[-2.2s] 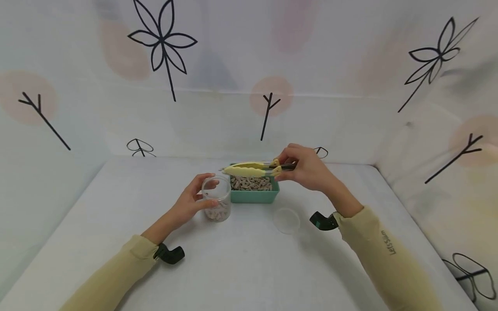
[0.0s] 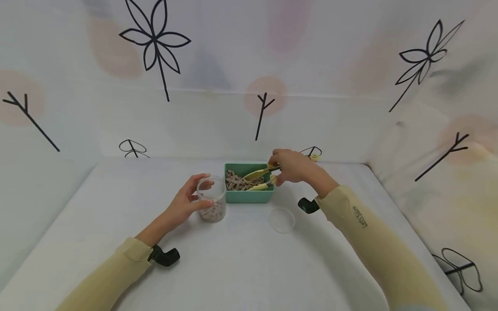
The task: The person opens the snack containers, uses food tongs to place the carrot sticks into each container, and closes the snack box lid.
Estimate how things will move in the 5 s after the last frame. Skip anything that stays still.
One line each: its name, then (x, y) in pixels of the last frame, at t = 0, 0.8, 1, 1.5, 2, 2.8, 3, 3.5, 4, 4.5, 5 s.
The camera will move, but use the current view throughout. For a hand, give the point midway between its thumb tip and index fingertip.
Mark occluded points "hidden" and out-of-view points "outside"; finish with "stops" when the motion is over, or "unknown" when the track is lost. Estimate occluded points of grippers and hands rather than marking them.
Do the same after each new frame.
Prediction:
yellow food tongs: (266, 177) (265, 177) (271, 173) (269, 167) (271, 169) (255, 167) (244, 173) (243, 179) stops
bunch of small brownish sticks: hidden (237, 181) (243, 176) (238, 168) (240, 166) (218, 163) (210, 169) (206, 178) (207, 182) (207, 184) hidden
right hand: (279, 176) (283, 177) (287, 173) (287, 169) (288, 172) (274, 170) (266, 175) (261, 181) stops

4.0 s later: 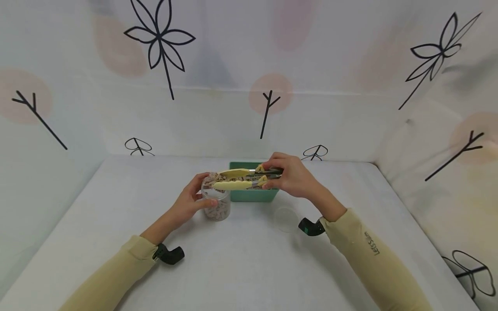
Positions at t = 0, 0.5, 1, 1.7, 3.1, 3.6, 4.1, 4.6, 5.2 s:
yellow food tongs: (249, 179) (248, 178) (248, 177) (248, 171) (267, 177) (269, 177) (274, 169) (276, 170) (264, 166)
bunch of small brownish sticks: hidden hidden hidden hidden hidden (239, 180) (242, 171) (245, 170) (227, 167)
right hand: (269, 180) (268, 179) (267, 178) (267, 172) (281, 177) (286, 176) (293, 172) (295, 173) (284, 167)

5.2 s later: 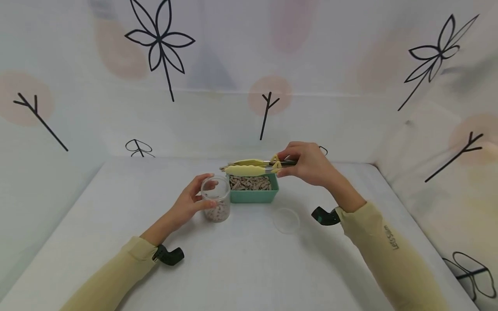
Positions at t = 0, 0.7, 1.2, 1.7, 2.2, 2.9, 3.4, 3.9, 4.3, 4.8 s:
yellow food tongs: (263, 167) (248, 178) (253, 171) (275, 174) (270, 176) (272, 176) (266, 179) (269, 179) (275, 172) (275, 172)
bunch of small brownish sticks: (226, 168) (212, 182) hidden hidden hidden hidden hidden hidden hidden hidden
right hand: (284, 168) (268, 178) (272, 173) (289, 174) (282, 176) (284, 176) (279, 179) (282, 179) (289, 172) (291, 173)

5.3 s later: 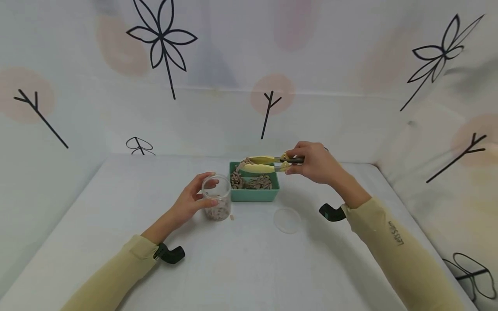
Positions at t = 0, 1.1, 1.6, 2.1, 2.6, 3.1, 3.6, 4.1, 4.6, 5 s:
yellow food tongs: (275, 164) (248, 177) (248, 177) (256, 167) (260, 163) (275, 165) (271, 171) (268, 176) (266, 177) (266, 179)
bunch of small brownish sticks: (243, 165) (215, 180) (214, 185) hidden hidden hidden hidden hidden hidden hidden
right hand: (293, 166) (266, 177) (266, 177) (267, 167) (275, 161) (285, 167) (283, 172) (278, 176) (277, 178) (278, 180)

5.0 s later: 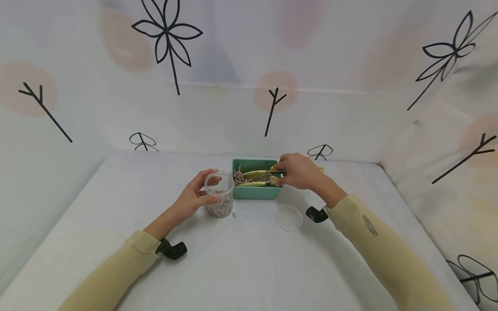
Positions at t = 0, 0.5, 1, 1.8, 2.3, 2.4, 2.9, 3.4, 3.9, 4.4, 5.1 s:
yellow food tongs: (269, 177) (272, 178) (277, 170) (276, 162) (258, 168) (254, 169) (247, 168) (265, 162) (277, 171) (267, 175) (268, 178)
bunch of small brownish sticks: hidden (244, 179) (246, 168) (244, 160) (220, 174) (217, 176) (216, 184) hidden hidden hidden hidden
right hand: (282, 178) (289, 178) (294, 171) (299, 163) (278, 166) (274, 168) (263, 168) (283, 160) (292, 171) (279, 175) (278, 179)

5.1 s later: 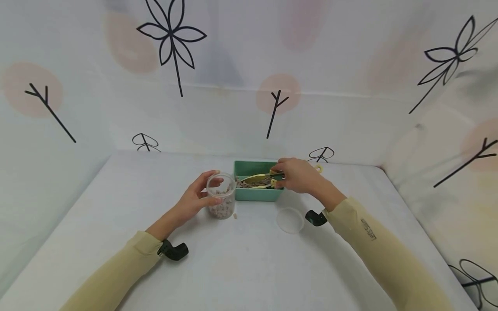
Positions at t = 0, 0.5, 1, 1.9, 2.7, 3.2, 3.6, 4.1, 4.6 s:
yellow food tongs: (270, 180) (271, 179) (277, 173) (283, 173) (269, 163) (257, 174) (257, 175) (258, 173) (261, 170)
bunch of small brownish sticks: hidden (243, 182) (247, 173) (253, 172) (232, 163) (218, 179) (218, 180) (220, 179) hidden
right hand: (280, 181) (284, 180) (293, 173) (301, 174) (289, 163) (274, 173) (274, 174) (275, 173) (279, 169)

